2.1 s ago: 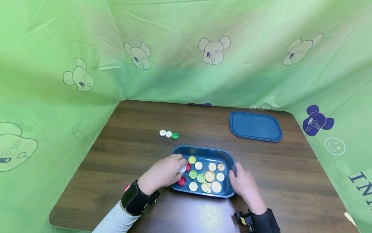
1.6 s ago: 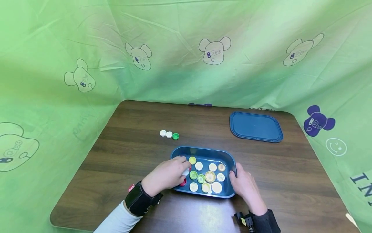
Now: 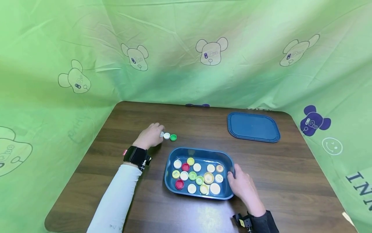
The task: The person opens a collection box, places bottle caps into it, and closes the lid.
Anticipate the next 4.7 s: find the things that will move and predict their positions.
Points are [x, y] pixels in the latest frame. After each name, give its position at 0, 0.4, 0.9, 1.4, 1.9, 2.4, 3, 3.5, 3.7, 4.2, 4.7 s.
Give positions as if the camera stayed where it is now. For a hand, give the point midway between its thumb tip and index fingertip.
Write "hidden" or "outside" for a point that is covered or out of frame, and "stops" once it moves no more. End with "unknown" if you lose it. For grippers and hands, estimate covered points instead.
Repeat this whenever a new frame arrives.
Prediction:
white bottle cap: [162, 134] [162, 134] [162, 134] [162, 134] [167, 133] [185, 153] [190, 165] [191, 169] stops
left hand: [161, 135] [160, 134] [161, 135] [160, 135] [168, 136] [187, 157] [192, 169] [191, 166] [188, 164] [169, 143] [166, 138]

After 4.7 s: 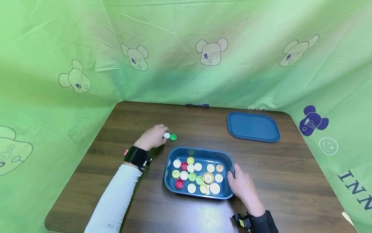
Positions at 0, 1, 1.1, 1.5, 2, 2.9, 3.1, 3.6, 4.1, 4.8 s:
white bottle cap: [167, 135] [167, 136] [168, 135] [166, 136] [174, 156] [176, 176] [181, 173] stops
left hand: [166, 137] [167, 138] [167, 137] [166, 138] [175, 161] [177, 181] [176, 178] [173, 162] [175, 141] [175, 139]

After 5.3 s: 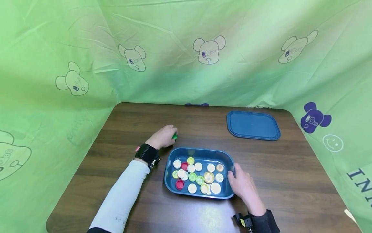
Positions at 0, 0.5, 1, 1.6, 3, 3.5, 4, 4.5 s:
green bottle cap: [175, 137] [182, 143] [188, 162] [189, 176] [192, 177] stops
left hand: [175, 139] [182, 146] [190, 165] [190, 180] [188, 174] [178, 161] [171, 160] [171, 160]

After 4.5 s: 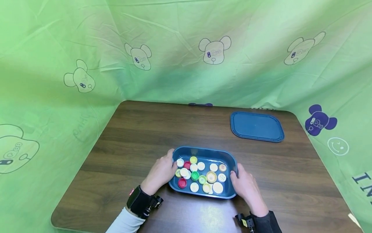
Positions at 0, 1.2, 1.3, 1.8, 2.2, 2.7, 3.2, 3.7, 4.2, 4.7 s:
right hand: [236, 174] [235, 173] [235, 173] [241, 165] [253, 158] [275, 148] [279, 146] [277, 146] [279, 143] [282, 135]

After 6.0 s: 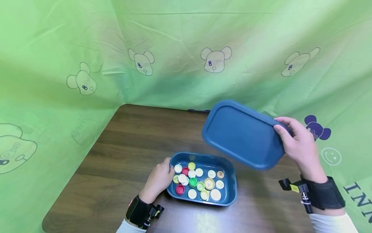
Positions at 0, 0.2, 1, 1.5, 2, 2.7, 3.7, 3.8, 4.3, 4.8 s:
blue plastic box lid: [245, 135] [232, 150] [211, 174] [207, 176] [206, 174] [202, 177] stops
left hand: [171, 166] [171, 166] [171, 154] [172, 155] [172, 156] [172, 160] [171, 163] stops
right hand: [278, 123] [263, 133] [231, 152] [228, 153] [233, 157] [229, 162] stops

